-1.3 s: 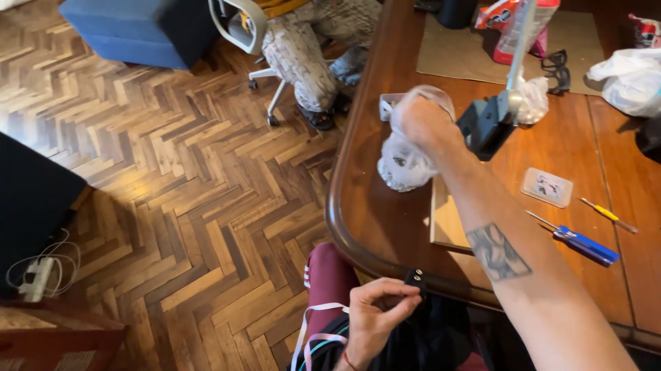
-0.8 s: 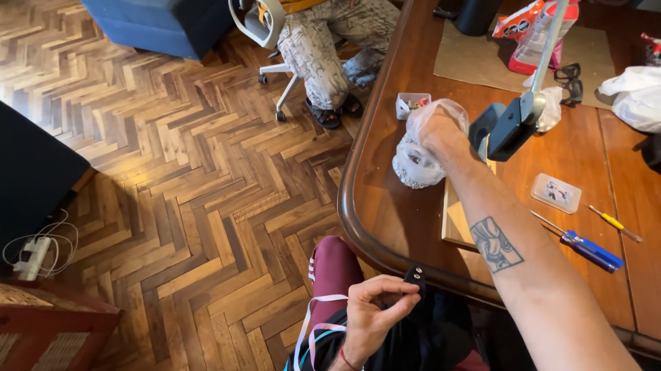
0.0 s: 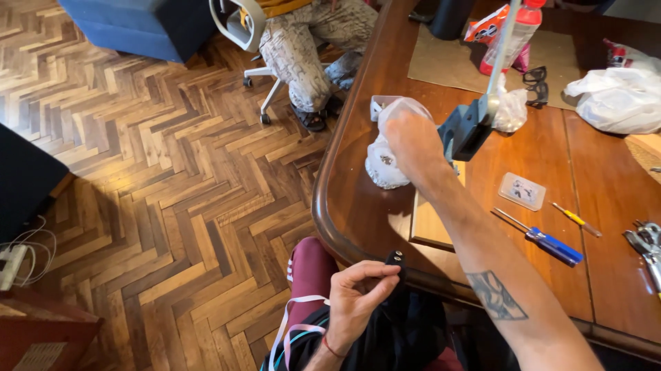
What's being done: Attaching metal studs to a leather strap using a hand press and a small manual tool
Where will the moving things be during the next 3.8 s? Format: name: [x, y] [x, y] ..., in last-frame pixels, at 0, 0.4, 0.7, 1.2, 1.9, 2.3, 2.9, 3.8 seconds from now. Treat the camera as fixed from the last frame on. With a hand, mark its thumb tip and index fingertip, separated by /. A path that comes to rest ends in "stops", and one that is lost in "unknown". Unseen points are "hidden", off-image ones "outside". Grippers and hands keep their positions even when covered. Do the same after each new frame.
black leather strap with studs: [396, 264] [396, 249] [419, 258] [453, 286] [454, 298] [448, 301] [444, 290] [421, 269]
small metal stud: hidden [420, 181] [437, 272] [460, 300] [459, 312] [453, 311] [453, 284] [433, 268]
left hand: [397, 277]/[397, 267] [396, 257]/[394, 243] [423, 275]/[398, 253] [456, 299]/[439, 291] [456, 308]/[450, 306] [451, 310]/[439, 312] [448, 301]/[417, 263] [411, 272]/[402, 241]
right hand: [410, 136]/[401, 138] [418, 198]/[419, 190] [436, 281]/[448, 279] [460, 311]/[498, 310] [467, 318]/[527, 311] [457, 315]/[508, 300] [485, 280]/[450, 250] [468, 258]/[461, 242]

